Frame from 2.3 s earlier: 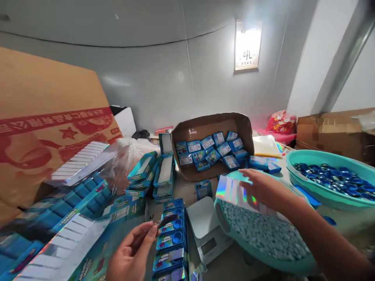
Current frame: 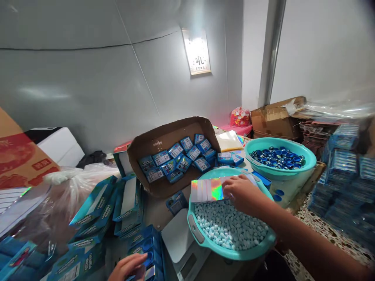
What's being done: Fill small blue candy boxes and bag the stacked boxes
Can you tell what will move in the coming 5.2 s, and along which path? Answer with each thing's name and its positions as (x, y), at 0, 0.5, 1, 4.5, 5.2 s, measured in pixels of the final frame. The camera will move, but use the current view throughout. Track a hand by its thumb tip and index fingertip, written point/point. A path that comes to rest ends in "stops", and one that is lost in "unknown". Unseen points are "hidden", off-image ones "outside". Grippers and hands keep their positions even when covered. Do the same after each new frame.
holographic sticker sheet: (220, 189) (216, 184) (200, 202) (196, 246) (203, 242)
right hand: (230, 194)/(227, 198) (217, 189)/(217, 176) (206, 201)/(200, 201) (200, 232)/(189, 235) (197, 237)/(191, 239)

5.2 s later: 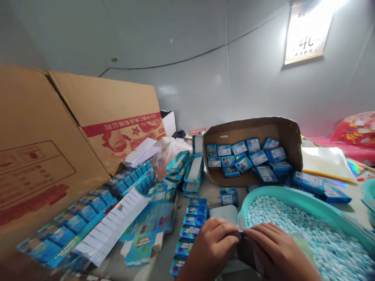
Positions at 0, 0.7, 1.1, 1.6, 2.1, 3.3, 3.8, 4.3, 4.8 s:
holographic sticker sheet: (255, 248) (265, 208) (275, 201) (275, 201) (275, 201) (251, 188) (204, 197) (212, 197) (218, 204)
small holographic seal sticker: (242, 223) (196, 216) (195, 222) (196, 220) (199, 222) hidden hidden hidden hidden
left hand: (240, 241)/(240, 241) (191, 215)/(188, 216) (190, 216)/(187, 220) (191, 215)/(192, 219) (192, 216)/(187, 205) (205, 208)/(190, 186) (209, 202)/(208, 201) (187, 189)/(168, 179) (205, 203)/(212, 188)
right hand: (253, 238)/(243, 235) (280, 210)/(278, 201) (209, 228)/(207, 212) (202, 219)/(202, 217) (202, 225)/(207, 223) (281, 193)/(261, 187) (221, 227)/(209, 209) (240, 201)/(234, 202) (241, 200)/(234, 205)

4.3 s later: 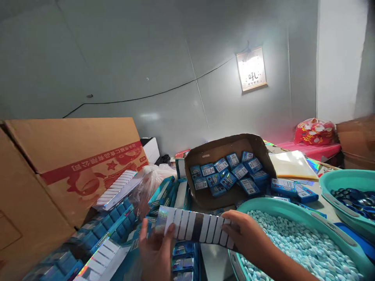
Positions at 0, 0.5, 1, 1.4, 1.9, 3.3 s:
holographic sticker sheet: (196, 227) (203, 235) (206, 236) (219, 207) (262, 225) (265, 220)
small holographic seal sticker: hidden hidden hidden (193, 226) (171, 230) (190, 246)
left hand: (169, 225)/(148, 217) (189, 237)/(194, 217) (194, 236)/(201, 226) (183, 238)/(183, 238) (171, 236)/(170, 242) (184, 243)/(177, 236)
right hand: (224, 225)/(219, 227) (224, 224)/(219, 230) (222, 227)/(214, 230) (240, 204)/(233, 203) (285, 223)/(283, 225) (194, 239)/(199, 236)

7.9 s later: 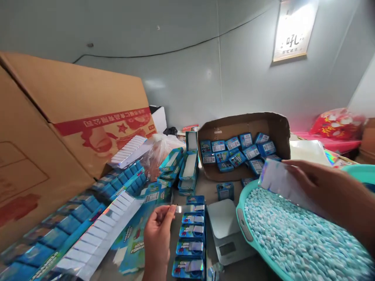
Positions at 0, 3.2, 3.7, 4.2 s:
holographic sticker sheet: (293, 187) (303, 201) stops
small holographic seal sticker: (185, 209) (201, 199) (201, 199) hidden
clear plastic bag: hidden (151, 225) (137, 222) outside
left hand: (175, 206)/(169, 208) (150, 236)/(148, 225) (129, 233)/(135, 231) outside

